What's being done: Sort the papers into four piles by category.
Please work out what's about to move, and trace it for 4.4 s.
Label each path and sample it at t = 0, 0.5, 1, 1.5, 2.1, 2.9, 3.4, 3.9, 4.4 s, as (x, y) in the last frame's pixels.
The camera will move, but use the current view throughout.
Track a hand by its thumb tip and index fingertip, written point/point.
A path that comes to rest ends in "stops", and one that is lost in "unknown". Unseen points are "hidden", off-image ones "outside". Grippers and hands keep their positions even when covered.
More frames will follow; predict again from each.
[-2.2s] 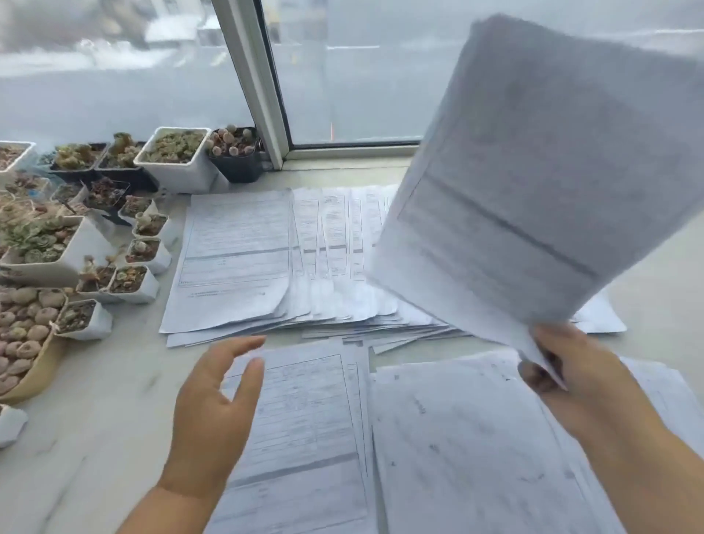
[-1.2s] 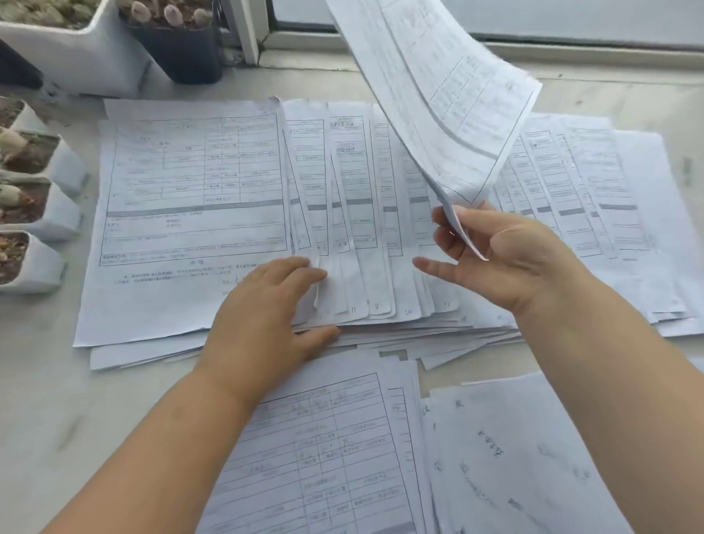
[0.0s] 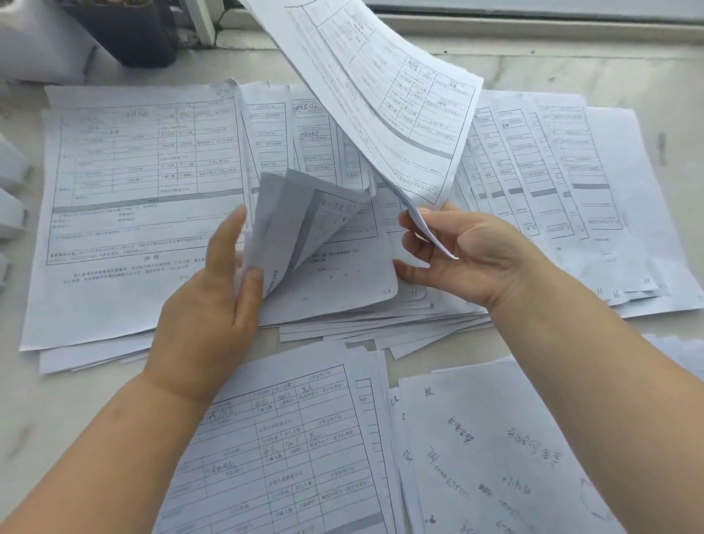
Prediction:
stapled printed form: (385, 94) (378, 77) (468, 136) (319, 182) (368, 207) (371, 210) (371, 208) (372, 210) (353, 238)
fanned stack of printed forms: (209, 215) (209, 215) (213, 181) (170, 173) (191, 215) (195, 213) (196, 213) (201, 210) (201, 207)
left hand: (261, 267)/(251, 212) (288, 288)/(280, 295) (203, 268)/(200, 255) (158, 274)/(149, 250) (296, 302)/(297, 309) (320, 308)/(310, 289) (314, 294)/(317, 296) (329, 304)/(360, 291) (286, 261)/(266, 189)
right hand: (405, 217)/(407, 208) (390, 181)/(388, 175) (535, 233)/(510, 218) (401, 237)/(375, 236) (365, 242)/(358, 231) (364, 261)/(353, 242) (375, 259)/(352, 240) (370, 265)/(347, 238) (375, 260)/(353, 244)

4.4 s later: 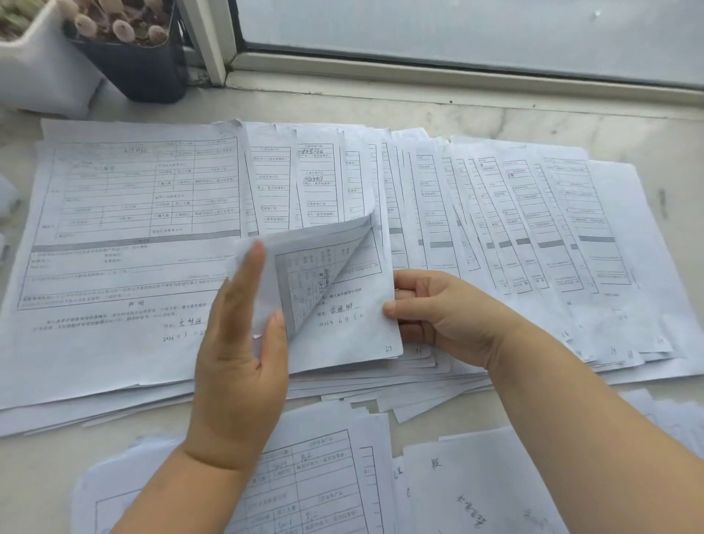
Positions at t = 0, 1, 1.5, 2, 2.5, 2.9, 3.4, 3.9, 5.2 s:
stapled printed form: (357, 286) (382, 246) (371, 276) (363, 275) (370, 257) hidden hidden hidden hidden
stapled printed form: (297, 479) (297, 479) (297, 479) (297, 479) (297, 479) (297, 479) (297, 479) outside outside
fanned stack of printed forms: (198, 248) (191, 247) (187, 240) stops
left hand: (286, 313)/(270, 240) (279, 343)/(317, 297) (286, 327)/(310, 286) (292, 313)/(293, 295) (297, 370)/(338, 351) (289, 501)/(315, 440) outside outside unknown
right hand: (380, 311)/(357, 293) (369, 303)/(365, 309) (374, 306)/(405, 319) (374, 294)/(406, 318) (439, 339)/(390, 313) outside outside outside outside

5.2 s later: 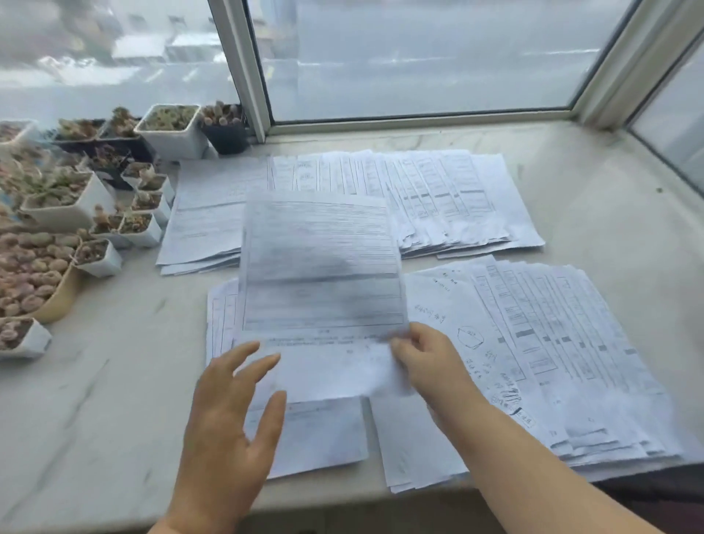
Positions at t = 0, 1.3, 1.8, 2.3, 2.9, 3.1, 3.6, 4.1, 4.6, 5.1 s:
stapled printed form: (321, 292) (416, 163) (392, 174) (389, 182) (406, 170) (403, 175) (427, 175) (405, 177) (401, 176) (422, 179)
fanned stack of printed forms: (225, 204) (225, 204) (225, 204) (225, 204) (263, 213) (264, 212) stops
left hand: (281, 392)/(280, 356) (385, 242)/(373, 229) (360, 245)/(373, 222) (349, 235)/(371, 192) (382, 240)/(375, 237) (380, 241)/(378, 234) (373, 235)/(367, 233) (372, 236)/(375, 232) (385, 236)/(375, 238) (351, 226)/(362, 207)
right hand: (391, 343)/(377, 341) (396, 193)/(396, 188) (398, 205)/(399, 195) (403, 214)/(399, 203) (403, 201)/(402, 195) (404, 205)/(402, 201) (409, 200)/(404, 195) (404, 209)/(404, 205) (402, 204)/(401, 198) (414, 206)/(414, 200)

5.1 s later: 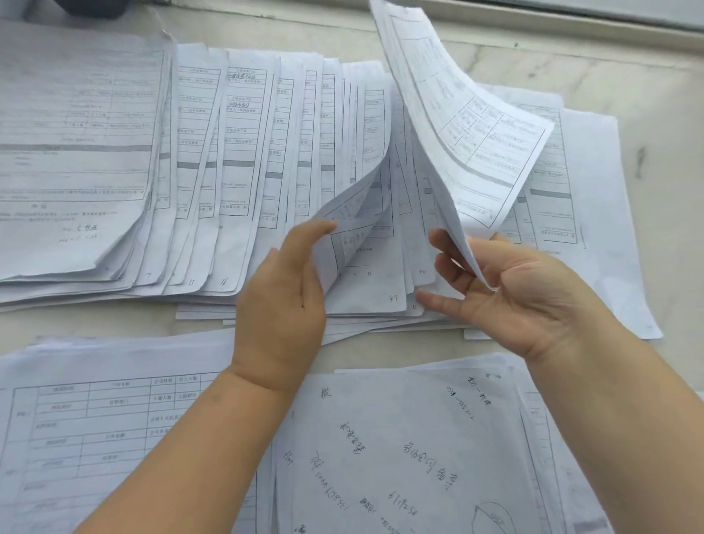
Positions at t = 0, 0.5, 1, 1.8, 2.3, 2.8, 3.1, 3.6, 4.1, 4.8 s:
stapled printed form: (462, 143) (515, 117) (415, 164) (378, 214) (364, 238) hidden hidden hidden hidden hidden
stapled printed form: (104, 435) (104, 435) (104, 435) (104, 435) (104, 435) (104, 435) (104, 435) (104, 435) (146, 506) (140, 517)
fanned stack of printed forms: (165, 165) (172, 165) (173, 144) (161, 168) (171, 172) (119, 157) stops
left hand: (305, 264)/(333, 226) (309, 283)/(299, 199) (190, 221)/(186, 191) (332, 284)/(329, 241) (306, 249)/(285, 273) (331, 300)/(341, 262) (221, 511)/(239, 449) outside outside outside
right hand: (445, 240)/(448, 226) (486, 234)/(481, 218) (489, 275)/(473, 260) (364, 227)/(386, 248) (385, 225)/(381, 243) (468, 302)/(461, 282) outside outside outside outside

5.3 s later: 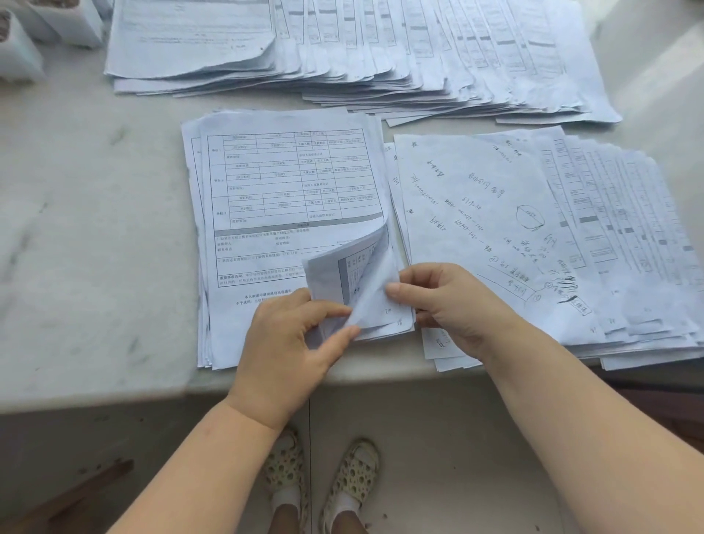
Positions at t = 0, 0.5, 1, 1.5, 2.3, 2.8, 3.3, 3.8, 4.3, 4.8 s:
stapled printed form: (297, 226) (299, 228) (294, 227) (406, 145) outside (387, 23) outside outside outside (308, 25)
fanned stack of printed forms: (231, 36) (231, 36) (231, 36) (231, 36) (231, 36) (216, 29) (215, 20) (214, 21) (212, 36) outside
left hand: (359, 324)/(352, 314) (322, 294)/(316, 302) (323, 317)/(277, 245) (282, 223)/(305, 191) (353, 67)/(326, 40) (325, 59)/(325, 72) (316, 10)/(299, 50) (324, 40)/(330, 48) (262, 74)/(267, 28) outside
right hand: (382, 290)/(386, 296) (391, 267)/(387, 295) (398, 220)/(385, 265) (488, 207)/(470, 199) (392, 1)/outside (375, 45)/(366, 45) (369, 19)/(357, 0) outside outside (350, 23)/(342, 12)

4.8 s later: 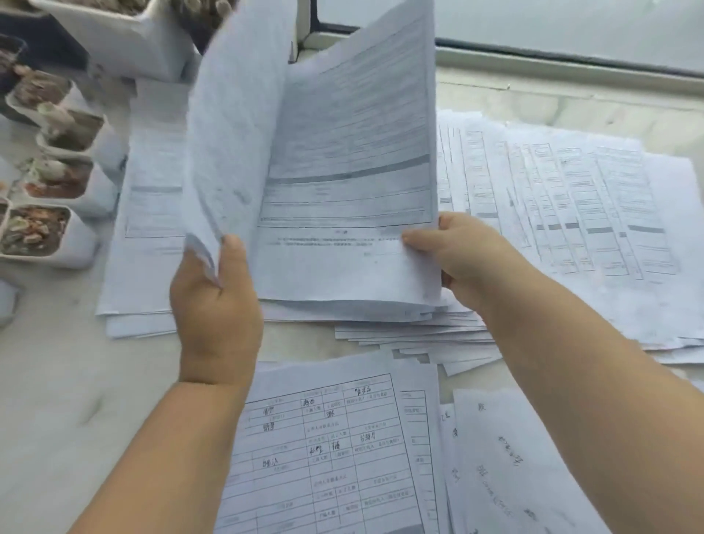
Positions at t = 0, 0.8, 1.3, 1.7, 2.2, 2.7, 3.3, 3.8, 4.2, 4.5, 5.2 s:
stapled printed form: (347, 176) (383, 238) (388, 219) (393, 224) hidden hidden hidden hidden hidden hidden hidden
printed form with bold handwriting: (319, 451) (319, 451) (319, 451) (319, 451) (319, 451) (319, 451) (303, 527) outside (310, 511) (313, 515) (310, 521)
fanned stack of printed forms: (225, 154) (255, 195) (253, 190) (250, 196) stops
left hand: (229, 230)/(245, 235) (310, 260)/(308, 238) (262, 272)/(287, 217) (259, 300)/(309, 254) (327, 330)/(338, 289) outside outside outside outside outside outside
right hand: (403, 235)/(395, 230) (375, 219)/(391, 257) (403, 256)/(384, 235) (368, 269)/(363, 262) (511, 369)/(494, 354) outside outside outside outside outside outside

